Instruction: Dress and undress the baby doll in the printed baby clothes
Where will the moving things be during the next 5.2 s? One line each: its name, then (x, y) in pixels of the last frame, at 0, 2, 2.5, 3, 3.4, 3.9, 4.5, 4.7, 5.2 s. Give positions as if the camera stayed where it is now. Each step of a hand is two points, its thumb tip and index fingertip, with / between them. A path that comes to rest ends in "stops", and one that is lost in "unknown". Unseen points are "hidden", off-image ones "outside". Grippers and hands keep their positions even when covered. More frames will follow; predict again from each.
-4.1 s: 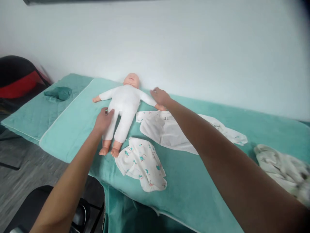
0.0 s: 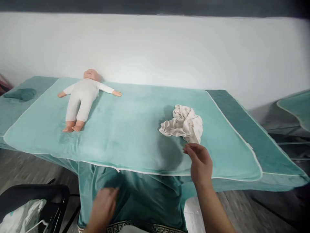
cream printed baby shirt: (182, 124) (175, 104) (135, 122) (122, 128) (139, 133) (128, 128) (136, 125) (138, 125) (135, 128)
cream printed baby pants: (193, 129) (193, 129) (193, 129) (179, 123) (194, 136) stops
left hand: (112, 198)/(118, 192) (154, 137)/(145, 124) unknown
right hand: (188, 149)/(189, 147) (185, 65)/(169, 67) (141, 106)/(137, 103) (175, 129)/(172, 125) (165, 130)/(165, 124) (138, 113)/(138, 111) (177, 110)/(169, 107) (162, 108)/(158, 104) (140, 115)/(141, 112)

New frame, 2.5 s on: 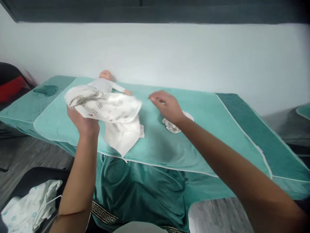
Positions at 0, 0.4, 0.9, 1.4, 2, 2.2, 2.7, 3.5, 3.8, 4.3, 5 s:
cream printed baby shirt: (148, 113) (134, 120) (147, 128) (139, 121) (147, 118) (148, 119) (143, 124) (144, 112) (144, 113) (144, 111) (145, 114)
cream printed baby pants: (175, 123) (187, 121) (202, 133) stops
right hand: (154, 100)/(149, 98) (183, 127)/(180, 123) (173, 126)/(173, 120) (149, 108)/(148, 107) (186, 107)/(178, 104) (172, 105)/(167, 101) (149, 112)/(150, 110) (149, 103)/(152, 99) (148, 103)/(151, 100) (148, 103)/(152, 97) (140, 106)/(141, 101)

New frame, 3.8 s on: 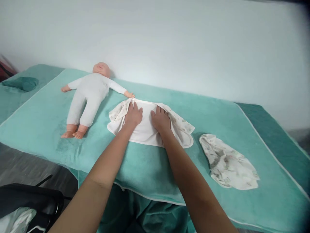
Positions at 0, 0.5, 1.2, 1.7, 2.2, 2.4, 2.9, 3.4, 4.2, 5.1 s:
left hand: (141, 109)/(134, 102) (138, 108)/(131, 98) (139, 108)/(131, 102) (131, 115)/(135, 110) (108, 119)/(111, 112) (106, 119)/(105, 109) (106, 121)/(110, 114) (108, 123)/(113, 119) (109, 123)/(114, 121) (113, 123)/(119, 122)
right hand: (153, 111)/(157, 106) (153, 112)/(159, 103) (143, 115)/(144, 107) (141, 112)/(143, 106) (139, 113)/(139, 108) (138, 114)/(138, 107) (133, 116)/(136, 108) (126, 123)/(127, 114) (121, 130)/(123, 119) (191, 118)/(188, 126)

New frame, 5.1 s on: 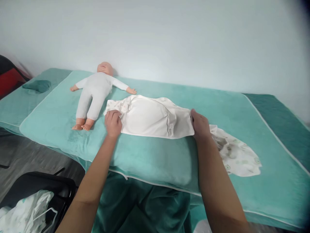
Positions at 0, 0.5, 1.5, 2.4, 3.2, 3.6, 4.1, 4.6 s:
left hand: (117, 117)/(122, 115) (145, 132)/(149, 127) (176, 140)/(174, 139) (174, 138)/(172, 137) (171, 140)/(168, 140) (165, 136)/(164, 136) (160, 132)/(163, 134) (109, 116)/(109, 112)
right hand: (192, 110)/(189, 118) (193, 113)/(197, 116) (190, 116)/(186, 110) (172, 108)/(170, 102) (142, 108)/(142, 105) (126, 103)/(131, 102) (133, 101)/(138, 101) (133, 101)/(134, 100)

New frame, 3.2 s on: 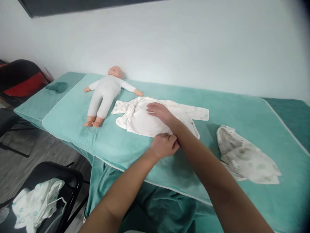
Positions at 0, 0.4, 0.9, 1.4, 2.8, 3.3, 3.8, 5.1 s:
baby doll: (107, 90) (107, 90) (107, 90) (107, 90) (107, 90) (107, 90) (107, 92) (155, 115)
left hand: (176, 142)/(173, 142) (170, 137)/(169, 137) (165, 133)/(167, 135) (117, 115)/(117, 111) (117, 121)/(121, 119) (117, 121)/(121, 118) (95, 102)/(95, 99) (147, 122)/(149, 114)
right hand: (148, 108)/(149, 106) (133, 104)/(138, 103) (140, 102)/(144, 102) (140, 102)/(141, 101) (132, 103)/(135, 102) (136, 103)/(134, 102) (121, 80)/(125, 78) (159, 92)/(168, 87)

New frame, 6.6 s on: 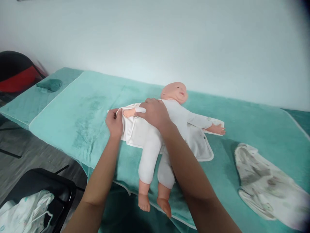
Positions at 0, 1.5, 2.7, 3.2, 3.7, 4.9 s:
baby doll: (165, 129) (163, 126) (159, 128) (153, 127) (144, 126) (153, 134)
cream printed baby shirt: (165, 131) (168, 130) (172, 132) (173, 134) (183, 135) (158, 126)
left hand: (121, 111)/(121, 112) (147, 96)/(146, 103) (178, 113)/(176, 107) (181, 110)/(189, 107) (169, 113)/(175, 109) (108, 150)/(111, 148)
right hand: (136, 112)/(139, 111) (185, 114)/(188, 110) (209, 116)/(211, 115) (194, 119)/(201, 121) (240, 112)/(213, 115) (185, 131)/(181, 127)

